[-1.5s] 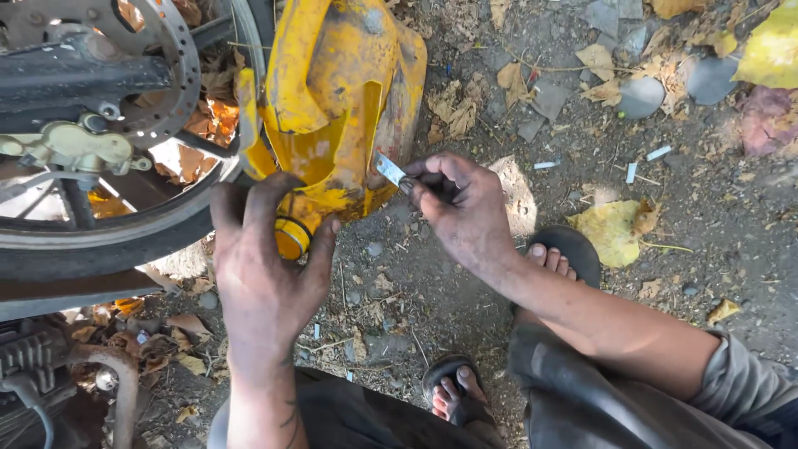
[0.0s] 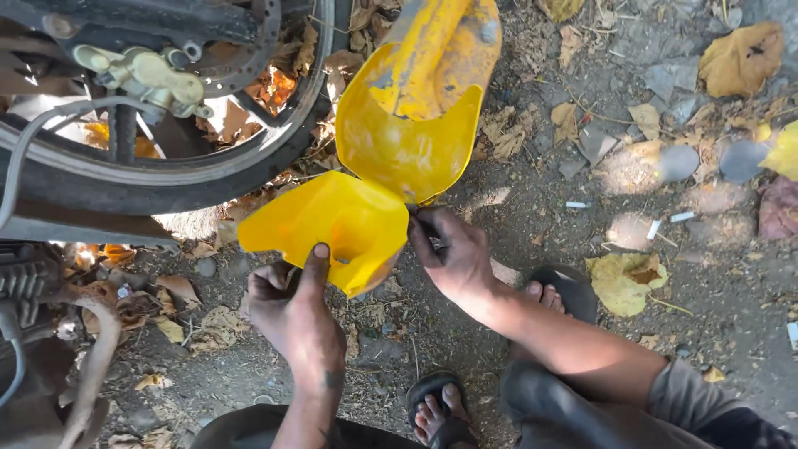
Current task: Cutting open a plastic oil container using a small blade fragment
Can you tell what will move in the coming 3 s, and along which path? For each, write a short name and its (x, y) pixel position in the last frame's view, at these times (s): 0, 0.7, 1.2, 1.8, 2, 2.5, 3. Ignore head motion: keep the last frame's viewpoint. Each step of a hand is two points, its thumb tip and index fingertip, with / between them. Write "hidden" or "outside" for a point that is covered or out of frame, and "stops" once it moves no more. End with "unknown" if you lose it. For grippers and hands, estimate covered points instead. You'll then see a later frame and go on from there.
yellow container top piece with spout: (332, 231) (334, 242) (312, 245) (182, 293) (252, 268) (237, 296) (237, 296)
small metal blade fragment: (413, 210) hidden hidden (302, 204) (343, 286) (428, 274) (475, 256)
left hand: (318, 246)/(288, 272) (313, 234)/(313, 246) (297, 245)/(314, 233) (193, 281)/(201, 251) (242, 286)/(209, 273) (304, 250)/(263, 215) (456, 63)/outside
right hand: (416, 229)/(414, 225) (396, 226)/(387, 223) (372, 221)/(363, 223) (309, 232)/(306, 225) (353, 299)/(345, 297) (439, 283)/(432, 271) (481, 267)/(477, 253)

